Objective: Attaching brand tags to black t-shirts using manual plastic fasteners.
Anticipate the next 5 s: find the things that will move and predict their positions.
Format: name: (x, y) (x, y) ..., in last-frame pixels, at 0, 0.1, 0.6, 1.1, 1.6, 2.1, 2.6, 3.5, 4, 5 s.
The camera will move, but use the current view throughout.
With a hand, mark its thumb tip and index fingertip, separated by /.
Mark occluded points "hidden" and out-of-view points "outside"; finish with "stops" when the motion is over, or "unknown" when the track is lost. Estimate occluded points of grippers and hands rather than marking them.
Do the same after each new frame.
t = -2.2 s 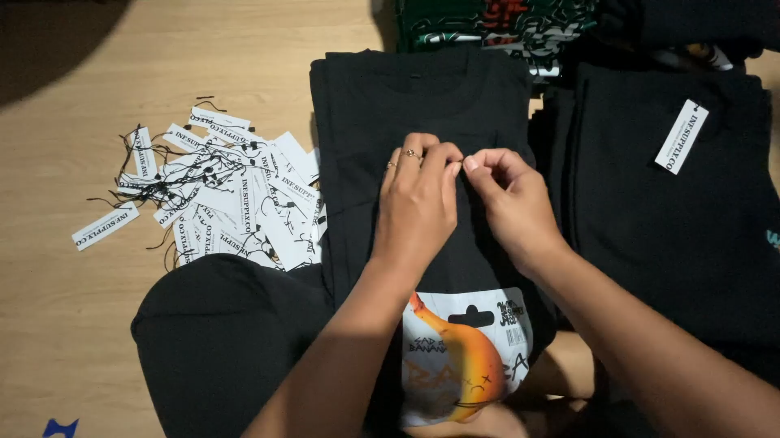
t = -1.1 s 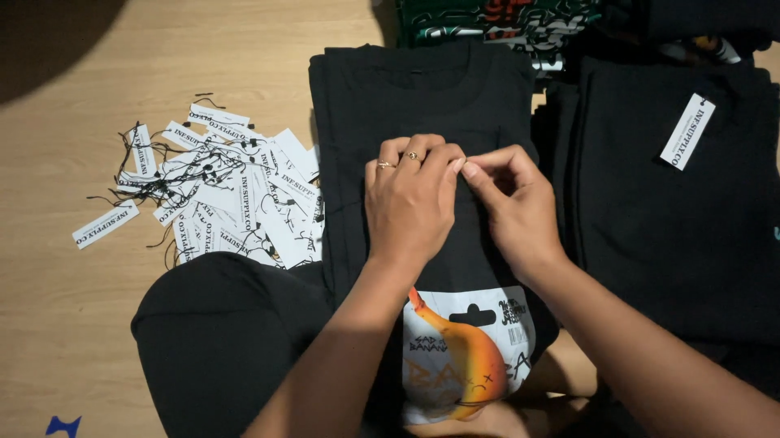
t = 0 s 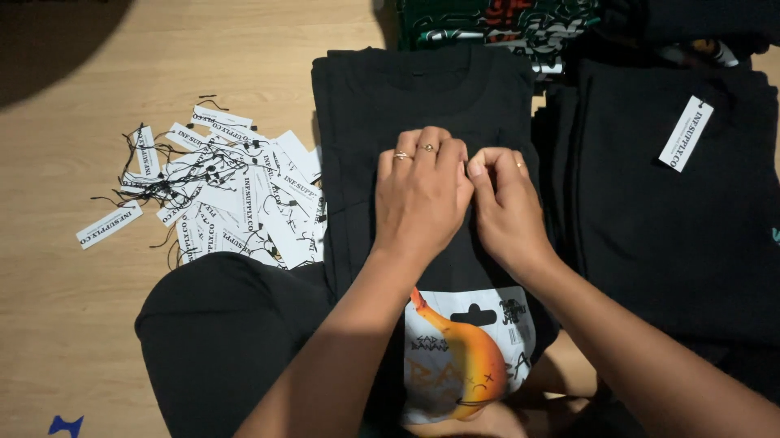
white brand tag with black string: hidden hidden hidden hidden hidden hidden hidden (324, 216) (354, 209) (468, 217)
left hand: (458, 162)/(459, 158) (456, 166)/(458, 157) (455, 162)/(459, 161) (461, 161)/(460, 159) (459, 162)/(459, 158) (458, 162)/(459, 161) (457, 164)/(460, 161) (452, 167)/(457, 163) (459, 166)/(458, 162) (450, 185)/(446, 193)
right hand: (477, 162)/(472, 168) (480, 164)/(475, 170) (469, 163)/(467, 168) (470, 157)/(469, 160) (474, 158)/(469, 165) (469, 160)/(465, 161) (465, 167)/(468, 157) (490, 161)/(486, 160) (504, 163)/(505, 163) (489, 201)/(485, 202)

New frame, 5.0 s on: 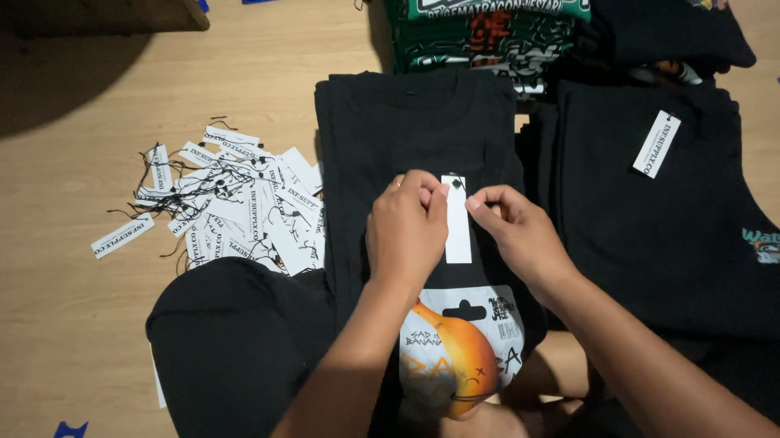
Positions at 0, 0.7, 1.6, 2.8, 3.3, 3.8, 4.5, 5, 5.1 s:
white brand tag with black string: (457, 220) (451, 218) (451, 221) (459, 224) (457, 226) (457, 225) (438, 215) stops
left hand: (439, 190)/(436, 198) (431, 184)/(431, 197) (451, 204)/(423, 205) (482, 226)/(470, 225) (480, 241)/(475, 238) (465, 242)/(469, 236) (447, 218)/(445, 194) (464, 218)/(461, 216) (465, 219)/(462, 217)
right hand: (476, 205)/(473, 207) (470, 217)/(470, 215) (475, 218)/(472, 216) (510, 204)/(504, 206) (530, 202)/(484, 193) (496, 202)/(500, 183) (470, 211)/(472, 207) (486, 194)/(485, 194) (484, 191)/(485, 193)

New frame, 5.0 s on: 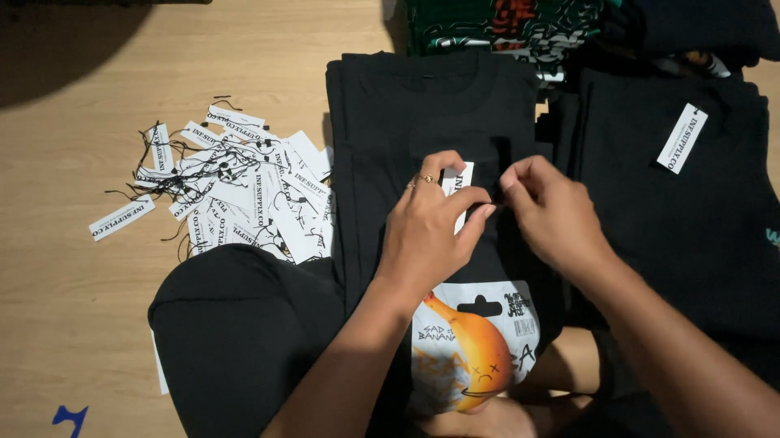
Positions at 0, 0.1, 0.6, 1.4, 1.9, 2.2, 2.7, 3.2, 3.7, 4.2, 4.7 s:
white brand tag with black string: (457, 203) (458, 203) (453, 182) (450, 172) (451, 174) (464, 182) (465, 212) (463, 209) (456, 206) stops
left hand: (486, 207)/(483, 204) (488, 208)/(484, 206) (491, 206)/(491, 201) (500, 207)/(484, 205) (499, 202)/(488, 196) (479, 182)/(481, 159) (466, 208)/(467, 178) (460, 205)/(454, 159) (429, 196)/(414, 149) (404, 216)/(390, 174) (379, 202)/(354, 200)
right hand: (506, 182)/(505, 183) (505, 180)/(505, 182) (514, 202)/(496, 215) (492, 228)/(483, 217) (480, 238)/(471, 200) (471, 235)/(464, 224) (489, 248)/(481, 242) (484, 216)/(491, 190) (473, 195)/(492, 149) (525, 233)/(539, 188) (529, 206)/(546, 194)

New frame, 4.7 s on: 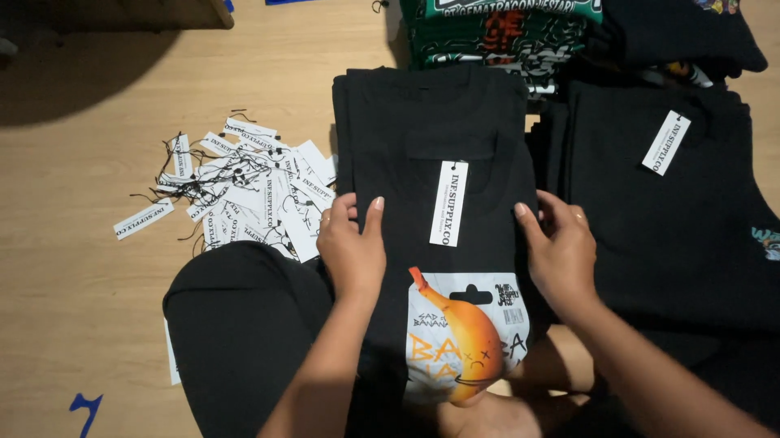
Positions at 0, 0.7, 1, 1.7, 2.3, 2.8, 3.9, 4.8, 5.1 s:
black t-shirt with banana print: (448, 268) (447, 266) (446, 266) (448, 267) (450, 256) (446, 245) (449, 233) stops
white brand tag with black string: (448, 203) (450, 204) (450, 205) (448, 209) (444, 197) (436, 180) (450, 166) (443, 170) (437, 172)
left hand: (379, 203)/(356, 201) (377, 170)/(348, 162) (404, 163)/(373, 136) (395, 198)/(372, 191) (386, 171)/(354, 161) (377, 198)/(344, 183) (424, 167)/(413, 123) (427, 185)/(448, 136) (443, 220)/(446, 143)
right hand: (520, 207)/(537, 196) (509, 186)/(523, 147) (494, 184)/(481, 134) (501, 176)/(527, 142) (515, 190)/(514, 203) (508, 204)/(525, 215) (490, 182)/(502, 143) (466, 181)/(460, 142) (466, 181)/(460, 142)

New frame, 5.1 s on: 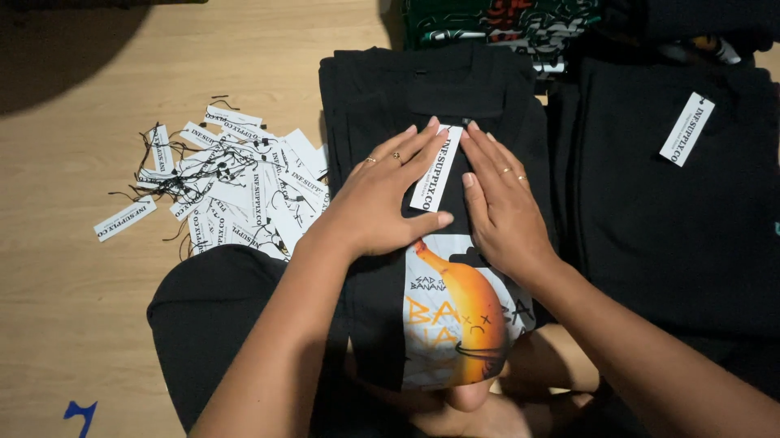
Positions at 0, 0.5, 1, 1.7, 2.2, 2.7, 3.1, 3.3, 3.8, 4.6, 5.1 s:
white brand tag with black string: (436, 168) (471, 159) (487, 147) (477, 158) (477, 162) (471, 161) (471, 161) (471, 161) (472, 163) (468, 153) (473, 153)
left hand: (444, 223)/(447, 137) (494, 181)/(463, 126) (470, 159)/(462, 127) (491, 147)/(458, 120) (492, 154)/(459, 120) (444, 149)/(428, 106) (397, 174)/(364, 138) (386, 204)/(345, 162) (375, 208)/(352, 201) (369, 190)/(345, 177) (356, 200)/(339, 178)
right hand: (468, 179)/(462, 135) (468, 176)/(463, 158) (467, 172)/(483, 135) (486, 160)/(475, 155) (487, 172)/(489, 130) (499, 150)/(509, 112) (514, 187)/(525, 141) (522, 206)/(563, 161) (530, 208)/(557, 193) (539, 193)/(549, 186) (550, 210)/(565, 189)

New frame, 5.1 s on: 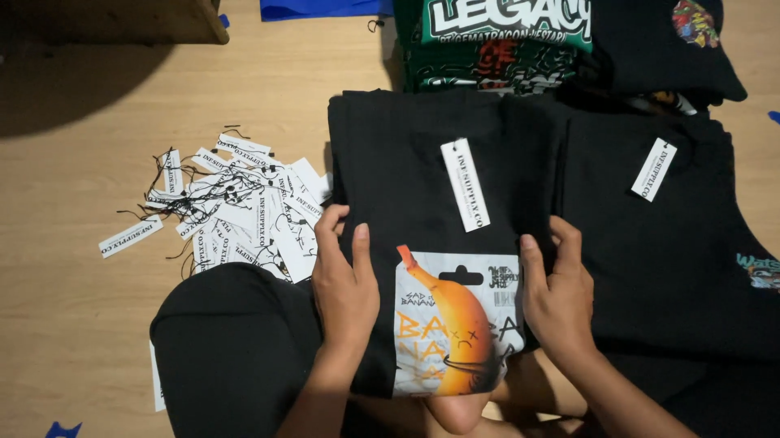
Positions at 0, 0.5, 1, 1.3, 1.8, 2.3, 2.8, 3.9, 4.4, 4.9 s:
black t-shirt with banana print: (446, 255) (444, 252) (477, 254) (552, 218) (555, 218) (532, 207) (671, 228) stops
white brand tag with black string: (464, 185) (461, 185) (480, 176) (554, 126) (542, 135) (685, 165) stops
black t-shirt with white INF.SUPPLY.CO lettering: (414, 100) (414, 100) (414, 100) (414, 100) (414, 100) (414, 100) (414, 100) (443, 218) (462, 260) (468, 294)
left hand: (359, 224)/(343, 204) (367, 228)/(344, 198) (388, 234)/(381, 193) (460, 193)/(459, 149) (479, 215)/(464, 170) (546, 225)/(504, 178) (460, 242)/(441, 198) (376, 204)/(335, 214) (380, 236)/(328, 245) (451, 223)/(439, 177)
right hand: (534, 238)/(547, 220) (501, 245)/(513, 246) (568, 261)/(557, 224) (650, 210)/(667, 182) (626, 186)/(626, 167) (542, 208)/(541, 165) (573, 226)/(586, 189) (506, 213)/(533, 220) (547, 256)/(570, 259) (486, 234)/(492, 195)

